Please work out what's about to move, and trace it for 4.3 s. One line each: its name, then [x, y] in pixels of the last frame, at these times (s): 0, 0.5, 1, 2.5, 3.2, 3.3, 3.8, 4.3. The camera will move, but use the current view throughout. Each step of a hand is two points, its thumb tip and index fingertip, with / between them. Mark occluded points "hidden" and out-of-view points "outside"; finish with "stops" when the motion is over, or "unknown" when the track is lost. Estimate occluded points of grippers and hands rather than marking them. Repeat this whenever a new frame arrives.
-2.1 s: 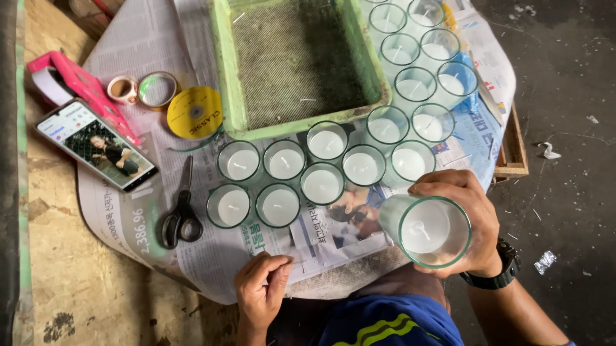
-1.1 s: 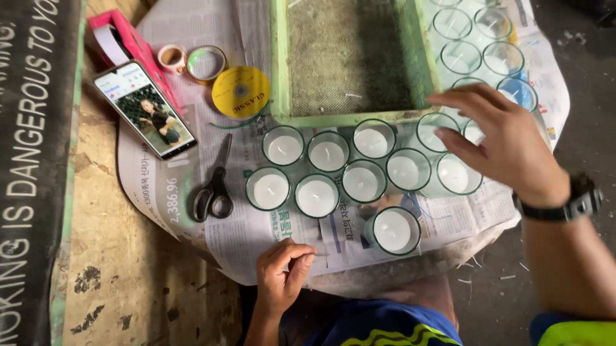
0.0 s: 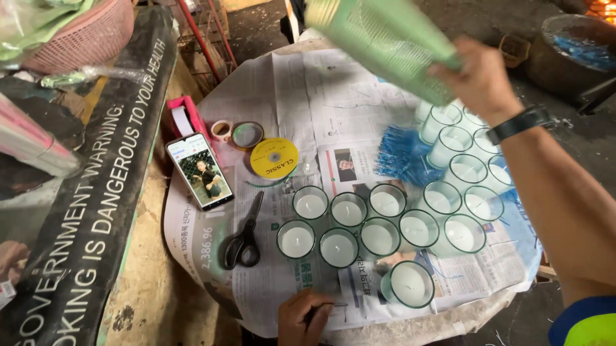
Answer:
green plastic basket: [385, 40] [489, 59] outside [319, 138] stops
white candle in glass: [387, 201] [387, 201] [387, 201] [386, 200] [350, 174] [350, 174] [350, 172] [424, 147]
small metal blade: [340, 305] [343, 311] [346, 301] hidden hidden hidden [340, 303] [357, 308]

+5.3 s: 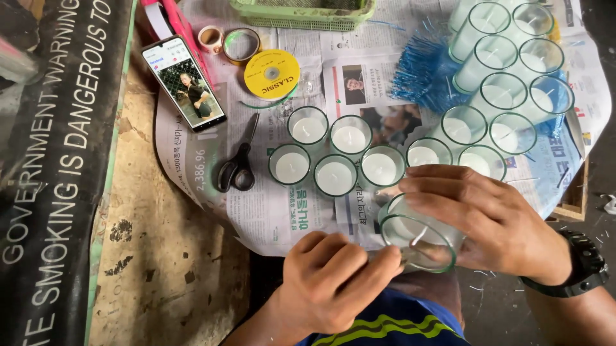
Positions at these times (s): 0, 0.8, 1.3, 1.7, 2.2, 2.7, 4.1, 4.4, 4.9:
white candle in glass: [419, 235] [407, 246] [405, 247] [403, 245] [410, 242] hidden [332, 101] stops
white candle in glass: [484, 23] [484, 23] [484, 23] [484, 23] [484, 23] [484, 23] [484, 23] [478, 24] outside
small metal blade: [405, 258] [399, 250] [395, 247] [395, 249] hidden hidden hidden hidden hidden
left hand: [402, 262]/[391, 253] [389, 252]/[380, 250] [380, 248]/[377, 246] [385, 254]/[383, 252] [377, 264]/[372, 254] [308, 222]/[309, 217] [322, 225]/[324, 224] stops
right hand: [415, 251]/[411, 197] [422, 261]/[388, 213] [427, 269]/[384, 211] [427, 265]/[382, 211] [437, 260]/[394, 207] outside [506, 1]/[486, 0] [475, 7]/outside outside

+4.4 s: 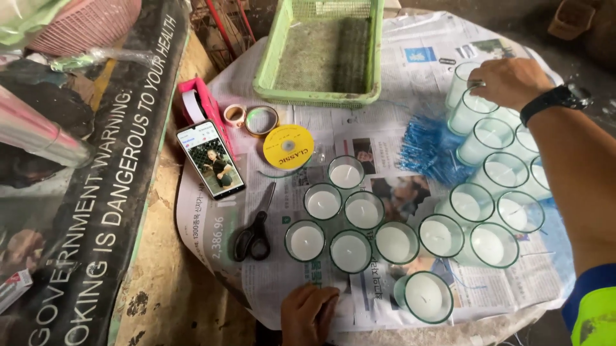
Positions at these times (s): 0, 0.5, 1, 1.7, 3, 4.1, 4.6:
white candle in glass: [465, 81] [460, 45] [375, 151] [379, 160] stops
white candle in glass: [474, 106] [468, 89] [403, 183] [404, 189] stops
white candle in glass: hidden hidden [507, 84] [502, 79] [408, 137] [409, 143] [409, 143]
white candle in glass: [519, 115] [519, 115] [519, 115] [518, 106] [438, 161] [438, 169] [438, 169]
white candle in glass: [488, 138] [488, 138] [488, 138] [488, 138] [488, 138] [486, 127] [370, 110]
right hand: [470, 89]/[471, 81] [465, 60]/[466, 60] [390, 162]/[392, 159] [530, 88]/[516, 74] [426, 148]/[420, 140] [498, 109]/[502, 118] [379, 85]/[396, 101]

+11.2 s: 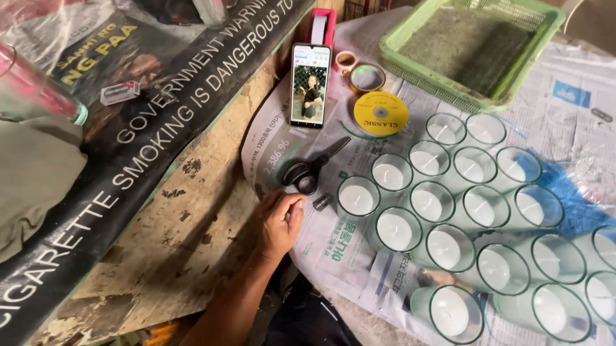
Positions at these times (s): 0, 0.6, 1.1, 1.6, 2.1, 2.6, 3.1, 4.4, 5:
left hand: [301, 201]/[307, 199] [298, 204]/[305, 202] [294, 209]/[297, 206] [310, 258]/[315, 240] outside outside outside outside outside

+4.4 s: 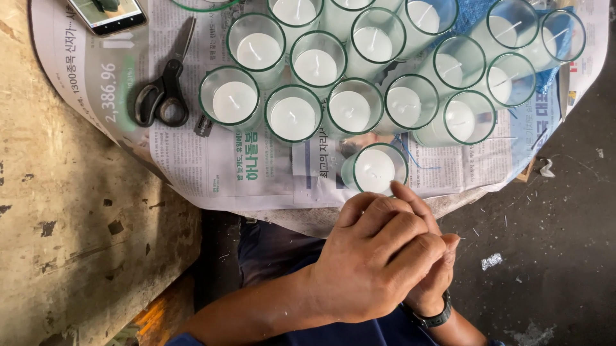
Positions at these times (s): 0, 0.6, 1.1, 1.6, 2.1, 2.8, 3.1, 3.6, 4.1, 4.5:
left hand: [435, 246]/[424, 228] [428, 248]/[430, 244] [410, 239]/[405, 241] [323, 213]/[307, 238] [400, 295]/[366, 279] [395, 299]/[393, 260] [386, 304]/[381, 255] [384, 304]/[375, 252] [384, 308]/[371, 259] [386, 309]/[372, 260]
right hand: [441, 235]/[398, 187] [441, 231]/[426, 181] [426, 238]/[406, 208] [351, 232]/[361, 232] [413, 265]/[380, 243] [392, 260]/[378, 250] [381, 264]/[369, 248] [374, 262]/[361, 243] [378, 267]/[352, 249] [378, 268]/[353, 247]

